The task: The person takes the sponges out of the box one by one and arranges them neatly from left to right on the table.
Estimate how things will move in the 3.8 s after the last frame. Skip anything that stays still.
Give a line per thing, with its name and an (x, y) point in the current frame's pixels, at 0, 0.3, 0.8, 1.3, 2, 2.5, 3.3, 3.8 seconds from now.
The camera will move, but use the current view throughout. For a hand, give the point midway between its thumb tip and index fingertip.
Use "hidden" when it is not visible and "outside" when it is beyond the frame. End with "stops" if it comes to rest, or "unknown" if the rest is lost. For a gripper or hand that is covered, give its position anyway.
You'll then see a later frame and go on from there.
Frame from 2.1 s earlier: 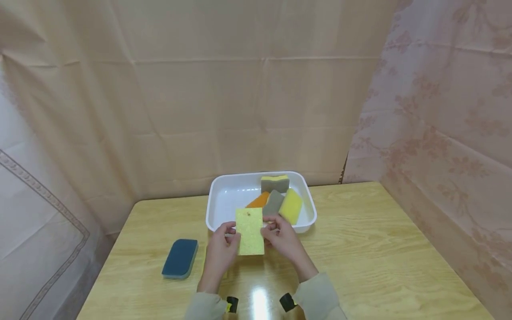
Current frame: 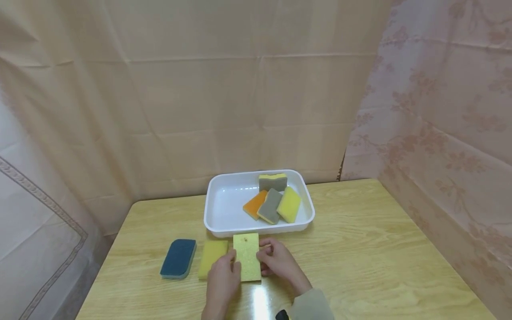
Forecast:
left hand: (238, 257) (240, 256) (242, 260) (240, 264) (239, 263) (236, 260) (242, 239) (250, 222)
right hand: (258, 251) (258, 251) (257, 252) (257, 252) (258, 252) (255, 253) (258, 235) (269, 210)

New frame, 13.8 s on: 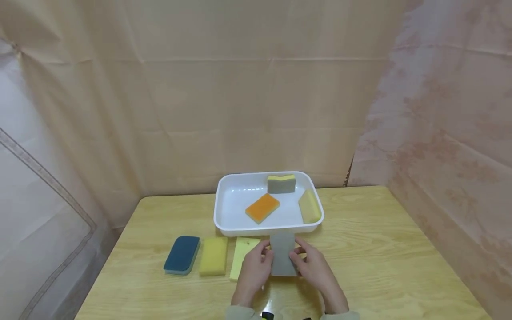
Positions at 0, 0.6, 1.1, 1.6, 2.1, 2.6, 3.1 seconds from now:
left hand: (275, 245) (270, 246) (271, 248) (271, 257) (270, 251) (262, 221) (257, 204)
right hand: (291, 245) (287, 244) (285, 245) (285, 248) (287, 248) (284, 230) (284, 212)

